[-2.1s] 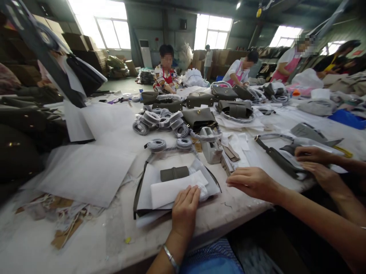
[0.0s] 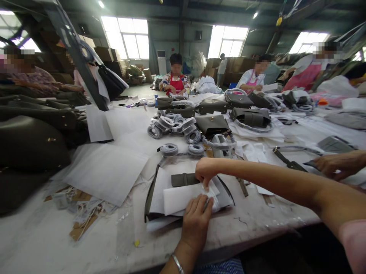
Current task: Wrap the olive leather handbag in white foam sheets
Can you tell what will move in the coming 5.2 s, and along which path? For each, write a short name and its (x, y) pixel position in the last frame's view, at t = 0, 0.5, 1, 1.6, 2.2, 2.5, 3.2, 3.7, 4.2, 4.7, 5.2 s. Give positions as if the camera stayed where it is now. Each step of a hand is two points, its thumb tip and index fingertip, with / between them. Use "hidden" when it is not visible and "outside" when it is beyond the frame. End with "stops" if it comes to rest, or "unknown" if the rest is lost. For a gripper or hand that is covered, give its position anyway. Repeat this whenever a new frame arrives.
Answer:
olive leather handbag with white foam wrap: (186, 192) (186, 191) (187, 191) (187, 191) (191, 188) (189, 187) (187, 186) (189, 187) (186, 187) (185, 187) (177, 177)
thin translucent foam strip: hidden hidden hidden hidden hidden hidden hidden (266, 182) (256, 208) (254, 223) (210, 205)
left hand: (208, 209)/(213, 200) (208, 208)/(213, 200) (206, 210)/(213, 200) (187, 215)/(197, 201) (167, 209)/(176, 198) (164, 209)/(173, 197) (164, 210)/(170, 198) (163, 211)/(173, 200) (164, 210)/(168, 197) (162, 210)/(163, 196) (158, 205)/(151, 190)
right hand: (206, 190)/(204, 181) (201, 179)/(196, 170) (197, 179)/(200, 177) (219, 204)/(206, 192) (203, 223)/(201, 215) (201, 217)/(204, 213) (218, 216)/(215, 222) (262, 180)/(258, 182) (249, 228)/(240, 227) (256, 200)/(268, 189) (211, 211)/(208, 192)

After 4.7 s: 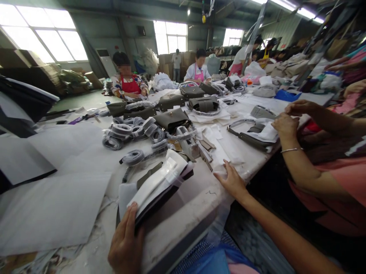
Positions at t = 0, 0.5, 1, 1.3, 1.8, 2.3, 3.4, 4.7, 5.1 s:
olive leather handbag with white foam wrap: (157, 187) (145, 181) (142, 177) (145, 172) (167, 177) (169, 197) (173, 189) (175, 189) (176, 188)
thin translucent foam strip: (221, 190) (181, 193) (158, 196) (165, 194) (170, 215) hidden (164, 207) stops
left hand: (138, 221)/(133, 206) (131, 218)/(116, 207) (126, 217)/(112, 206) (128, 211)/(115, 198) (147, 213)/(146, 200) (163, 235)/(169, 216) (169, 230)/(171, 214) (174, 229)/(169, 211) (169, 227)/(171, 212)
right hand: (218, 171)/(224, 160) (182, 198)/(179, 183) (148, 192)/(144, 180) (162, 219)/(152, 211) (173, 248)/(168, 244) unknown

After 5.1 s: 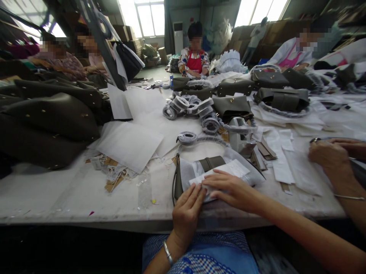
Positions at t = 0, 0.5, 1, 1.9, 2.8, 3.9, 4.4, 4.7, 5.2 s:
thin translucent foam strip: (202, 181) (198, 178) (200, 177) (208, 204) (201, 185) stops
piece of clear tape: hidden hidden hidden hidden hidden hidden (244, 133) (253, 141) (254, 149)
left hand: (200, 201)/(205, 190) (199, 201)/(206, 190) (199, 200)/(206, 190) (199, 199)/(207, 189) (198, 199)/(201, 192) (192, 199)/(202, 185) stops
right hand: (208, 191)/(199, 180) (192, 167)/(194, 168) (215, 199)/(205, 192) (225, 242)/(215, 238) (200, 182)/(201, 184) (247, 132)/(248, 136) (244, 125)/(242, 129) (257, 142)/(258, 143) (252, 150)/(254, 155)

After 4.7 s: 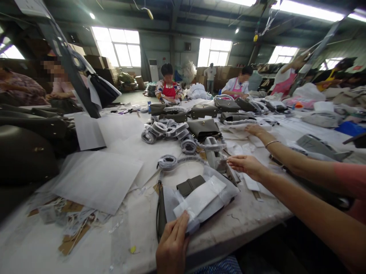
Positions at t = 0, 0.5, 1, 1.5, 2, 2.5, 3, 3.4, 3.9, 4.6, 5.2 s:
piece of clear tape: (224, 158) (227, 165) (239, 171) (195, 218) (186, 216) (188, 213) (184, 208) (182, 204) (180, 201) (180, 202) hidden
left hand: (179, 232)/(187, 213) (178, 233)/(187, 214) (179, 231)/(186, 213) (182, 234)/(185, 212) (183, 231)/(186, 213) (187, 230)/(191, 215) (186, 231)/(189, 215) (186, 229)/(190, 214) (183, 230)/(191, 215) (186, 230)/(191, 215) (160, 216)/(159, 203)
right hand: (228, 159)/(228, 159) (226, 166)/(228, 170) (243, 173)/(243, 174) (205, 229)/(208, 226) (190, 216)/(188, 209) (188, 212)/(184, 206) (180, 205)/(180, 203) (176, 202)/(177, 198) (175, 191)/(173, 190) (175, 197)/(176, 192) (209, 171)/(208, 166)

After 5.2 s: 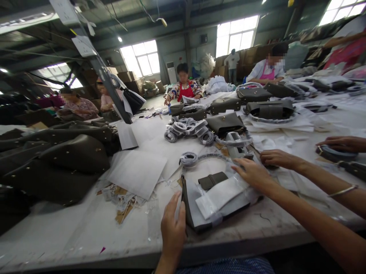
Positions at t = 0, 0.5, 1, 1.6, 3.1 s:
olive leather handbag with white foam wrap: (218, 195) (220, 198) (216, 199) (211, 181) (233, 215)
coiled strap wrapped in white foam: (188, 159) (188, 159) (188, 159) (205, 155) (217, 177)
left hand: (184, 205)/(183, 193) (179, 171)/(178, 170) (183, 163)/(187, 168) (178, 152)/(185, 154) (229, 167)/(219, 166)
right hand: (230, 167)/(230, 162) (241, 174)/(243, 164) (212, 163)/(208, 154) (203, 164)/(201, 158) (222, 190)/(218, 176)

